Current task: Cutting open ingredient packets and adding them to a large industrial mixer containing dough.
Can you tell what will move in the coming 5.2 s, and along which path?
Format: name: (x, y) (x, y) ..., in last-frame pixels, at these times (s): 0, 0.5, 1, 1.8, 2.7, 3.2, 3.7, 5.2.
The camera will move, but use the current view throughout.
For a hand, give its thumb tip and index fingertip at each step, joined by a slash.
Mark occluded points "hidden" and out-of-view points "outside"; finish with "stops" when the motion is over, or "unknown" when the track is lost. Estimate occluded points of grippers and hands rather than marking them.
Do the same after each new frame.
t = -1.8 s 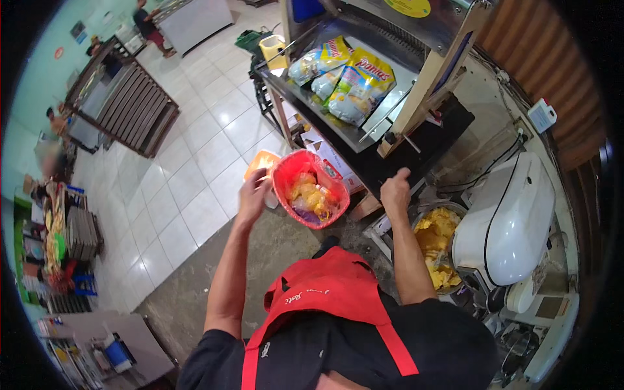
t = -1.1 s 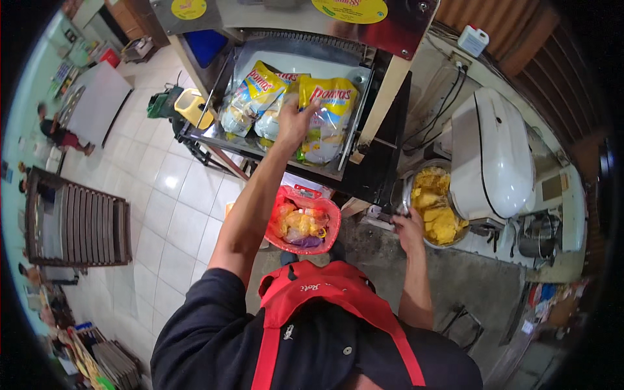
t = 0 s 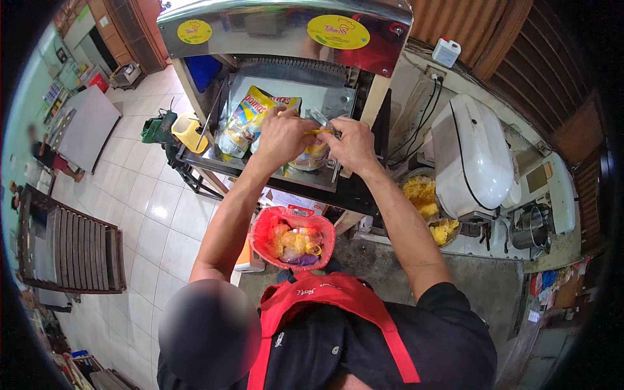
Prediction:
yellow Pomas condensed milk pouch: (311, 150) (310, 143) (318, 143) (313, 143) (317, 144) (319, 144) (319, 146) (271, 266)
black-handled metal scissors: (331, 127) (344, 114) (368, 154) (358, 154) (354, 151) (345, 143) (336, 140) (352, 226)
left hand: (316, 138)/(314, 127) (292, 133)/(296, 129) (301, 134)/(303, 129) (299, 132)/(303, 127) (302, 132)/(305, 128) (306, 134)/(309, 130) (308, 135)/(312, 132) (260, 263)/(260, 261)
right hand: (322, 135)/(329, 133) (337, 131)/(342, 127) (360, 169)/(365, 151) (364, 170)/(377, 156) (361, 162)/(371, 154) (350, 153)/(361, 143) (339, 148)/(351, 139) (350, 239)/(354, 246)

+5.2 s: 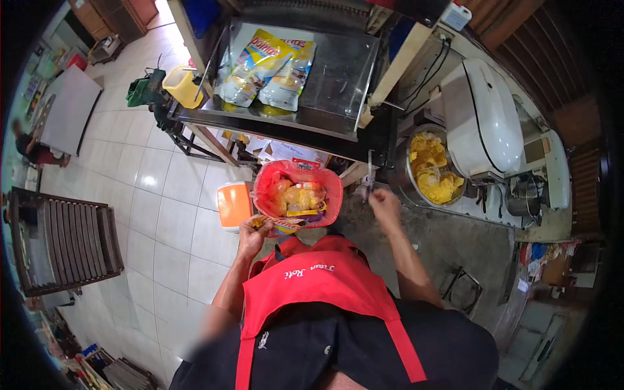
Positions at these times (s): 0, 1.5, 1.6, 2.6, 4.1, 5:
yellow Pomas condensed milk pouch: (281, 225) (435, 206) (434, 206) (438, 202) (436, 188) (422, 198)
black-handled metal scissors: (370, 179) (380, 140) stops
left hand: (272, 223)/(272, 221) (433, 191)/(431, 193) (432, 191)/(430, 193) (441, 193)/(435, 192) (432, 185)/(434, 180) (409, 197)/(416, 194)
right hand: (367, 193)/(371, 201) (441, 214)/(436, 211) (441, 214)/(436, 211) (446, 200)/(442, 198) (443, 192)/(441, 188) (428, 214)/(426, 205)

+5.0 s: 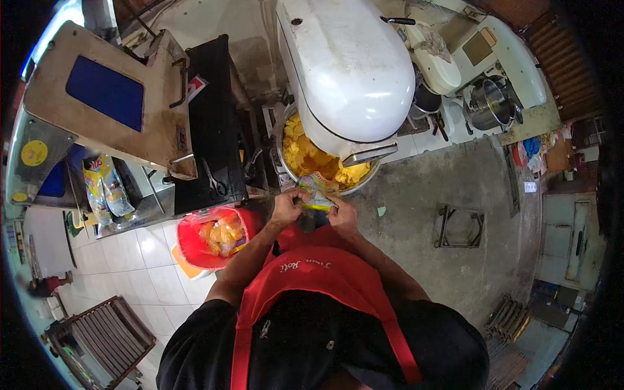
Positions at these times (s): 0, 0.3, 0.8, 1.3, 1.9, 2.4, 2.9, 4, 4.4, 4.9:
yellow Pomas condensed milk pouch: (316, 193) (317, 192) (314, 193) (318, 194) (314, 189) (314, 186) (314, 187) (318, 190) (316, 176) (327, 182)
left hand: (296, 203)/(303, 195) (306, 202)/(305, 198) (308, 204)/(310, 205) (309, 208)/(312, 213) (309, 211)/(314, 210) (315, 204)/(319, 207) (309, 207)/(313, 208) (315, 201)/(316, 214) (313, 190)/(318, 205) (322, 196)/(322, 204)
right hand: (334, 206)/(328, 195) (334, 212)/(330, 201) (320, 205)/(320, 207) (322, 216)/(331, 214) (318, 218)/(320, 211) (316, 216)/(317, 212) (310, 202)/(306, 210) (327, 167)/(325, 168) (318, 193)/(320, 201) (326, 194)/(327, 205)

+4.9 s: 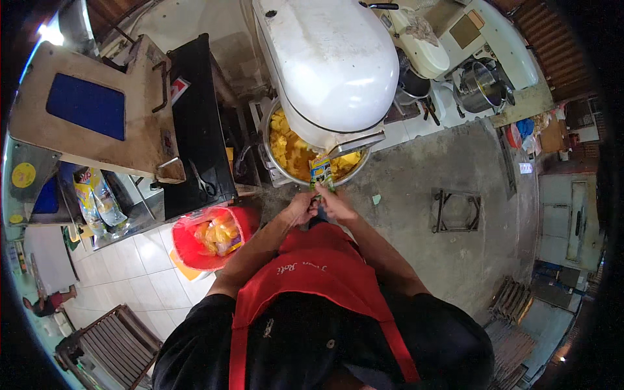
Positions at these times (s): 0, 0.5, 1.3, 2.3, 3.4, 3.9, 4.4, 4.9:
yellow Pomas condensed milk pouch: (321, 175) (320, 177) (325, 187) (316, 181) (310, 180) (316, 173) (322, 171) (319, 182)
left hand: (316, 188)/(316, 197) (322, 184)/(327, 187) (314, 170)/(315, 172) (320, 192)/(325, 194) (316, 196)/(321, 197) (313, 195)/(316, 199) (323, 201)/(322, 203) (322, 200)/(323, 207)
right hand: (320, 187)/(321, 197) (323, 191)/(324, 201) (325, 201)/(330, 213) (321, 195)/(327, 194) (319, 198)/(319, 200) (312, 186)/(305, 192) (318, 173)/(314, 180) (317, 166)/(316, 171)

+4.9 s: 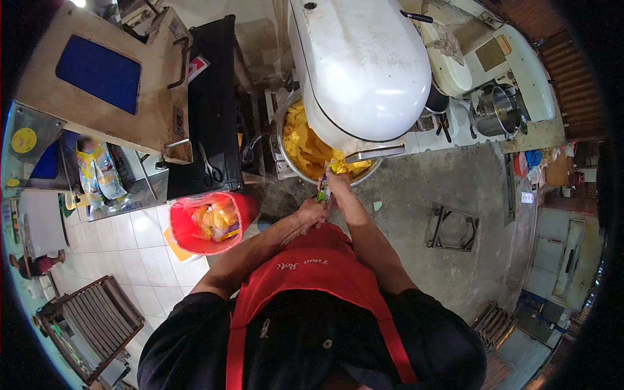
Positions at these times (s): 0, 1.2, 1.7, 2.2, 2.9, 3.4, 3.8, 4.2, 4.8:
yellow Pomas condensed milk pouch: (326, 182) (327, 180) (328, 181) (325, 179) (328, 182) (336, 185) (340, 188) stops
left hand: (326, 201)/(327, 207) (331, 210)/(329, 213) (329, 199)/(332, 205) (326, 196)/(328, 205) (334, 195)/(335, 206) (340, 201)/(338, 204) (343, 207)/(341, 208) stops
right hand: (326, 166)/(324, 171) (318, 186)/(325, 189) (324, 183)/(323, 194) (329, 179)/(317, 185) (333, 173)/(327, 179) (336, 164)/(333, 173) (336, 169)/(337, 176) (337, 171)/(338, 175) (330, 168)/(334, 178)

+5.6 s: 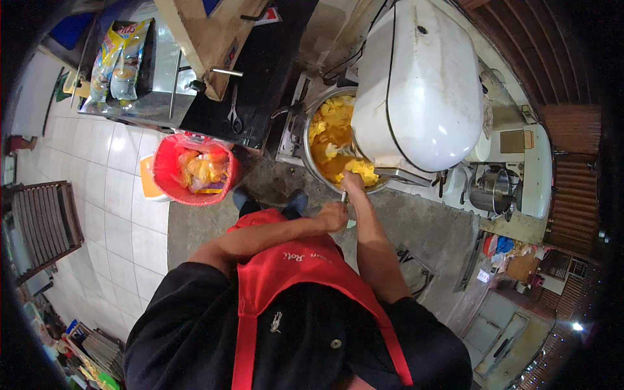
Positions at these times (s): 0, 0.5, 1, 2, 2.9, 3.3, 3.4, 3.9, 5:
yellow Pomas condensed milk pouch: (345, 194) (256, 178) (203, 188) stops
yellow Pomas condensed milk pouch: (106, 60) (106, 60) (106, 60) (111, 68) (123, 77) (135, 83) (136, 81) (143, 77) (119, 125)
black-handled metal scissors: (234, 112) (234, 112) (234, 112) (241, 115) (201, 130) (142, 48) (144, 45) (154, 45) (143, 147)
left hand: (344, 215)/(340, 216) (262, 201)/(266, 204) (191, 189)/(194, 190) (113, 38)/(120, 26) (108, 67)/(112, 54) (128, 71)/(131, 57) (128, 70)/(127, 60) (133, 68)/(141, 59) (92, 111)/(101, 105)
right hand: (343, 173)/(341, 182) (289, 182)/(290, 185) (251, 160)/(257, 149) (243, 127)/(256, 118) (185, 137)/(222, 116) (148, 68)/(160, 30) (153, 65)/(163, 27) (165, 70)/(178, 32) (147, 180)/(170, 151)

